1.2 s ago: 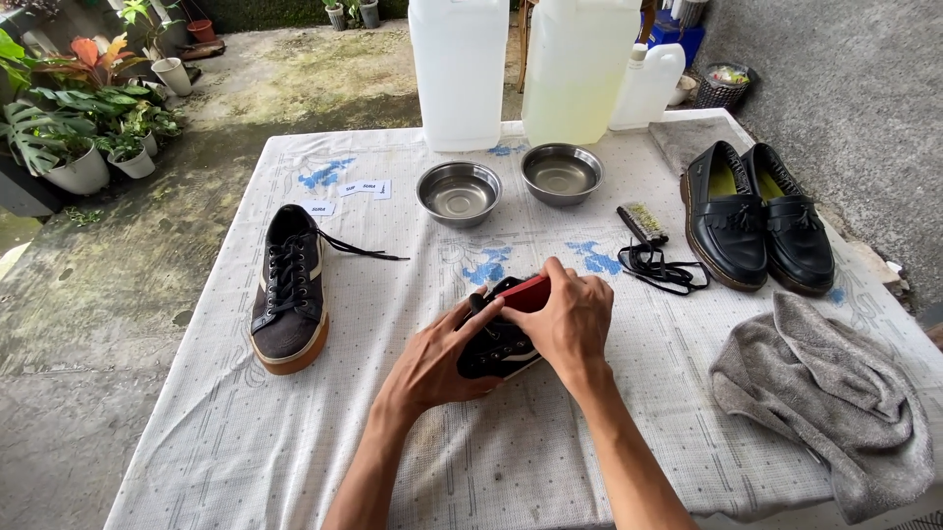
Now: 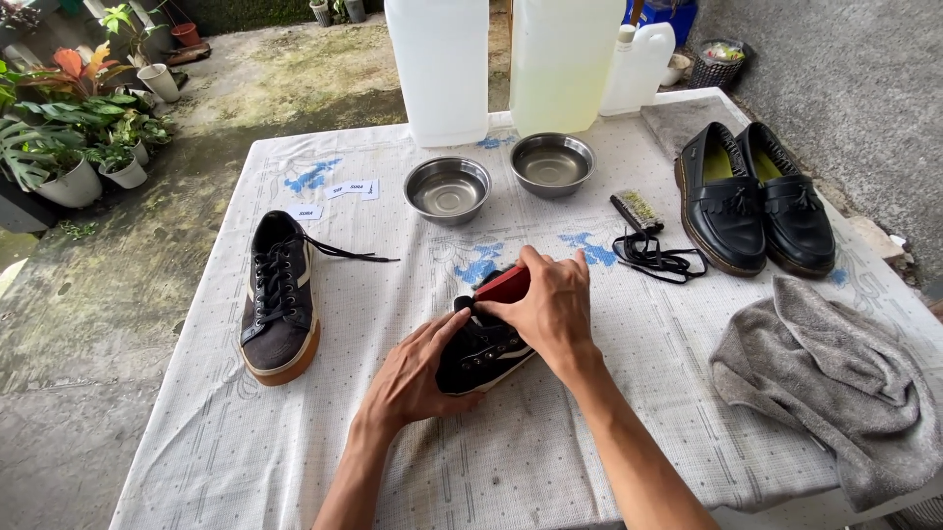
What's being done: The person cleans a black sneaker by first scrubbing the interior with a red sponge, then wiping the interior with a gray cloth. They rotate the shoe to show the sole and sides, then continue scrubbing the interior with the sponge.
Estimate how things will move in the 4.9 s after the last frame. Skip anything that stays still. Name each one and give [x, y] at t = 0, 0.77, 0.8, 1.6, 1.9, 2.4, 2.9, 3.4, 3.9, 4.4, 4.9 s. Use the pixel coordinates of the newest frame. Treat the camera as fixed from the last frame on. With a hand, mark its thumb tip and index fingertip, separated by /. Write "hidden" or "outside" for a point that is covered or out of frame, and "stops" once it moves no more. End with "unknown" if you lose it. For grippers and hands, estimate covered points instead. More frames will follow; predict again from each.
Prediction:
unlaced black sneaker: [495, 339] [498, 336] [498, 338] [502, 337] [502, 337] [502, 335] [499, 332] [510, 329] [501, 317] stops
red sponge: [502, 286] [497, 293] [498, 296] [498, 300] [499, 301] [504, 296] [516, 289] [535, 293] [514, 292] [515, 293] [529, 287]
left hand: [482, 407]/[466, 305] [482, 405]/[465, 307] [482, 405]/[465, 306] [493, 397]/[470, 308] [494, 396]/[469, 306] [493, 404]/[469, 305] [493, 396]/[465, 308] [491, 389]/[492, 319] [479, 374]/[482, 318] [482, 369]/[490, 327] [482, 368]/[495, 331]
right hand: [479, 309]/[515, 273] [469, 321]/[514, 285] [469, 320]/[515, 285] [473, 320]/[512, 286] [477, 317]/[516, 284] [474, 314]/[520, 291] [480, 300]/[530, 280] [502, 303]/[552, 282] [488, 307]/[522, 276] [488, 309]/[521, 286] [501, 298]/[543, 272]

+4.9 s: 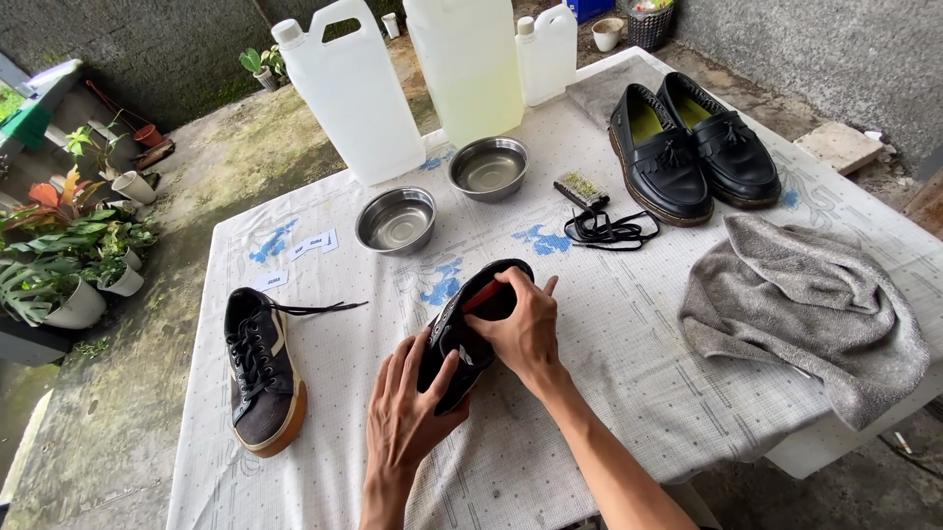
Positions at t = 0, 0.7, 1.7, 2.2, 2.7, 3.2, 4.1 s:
red sponge: [486, 297] [474, 310] [481, 303] [468, 306] [469, 317] [471, 309] [479, 299]
right hand: [462, 315]/[495, 279] [456, 336]/[481, 297] [465, 320]/[489, 292] [459, 329]/[475, 293] [453, 345]/[465, 305] [451, 331]/[476, 303] [463, 318]/[493, 290]

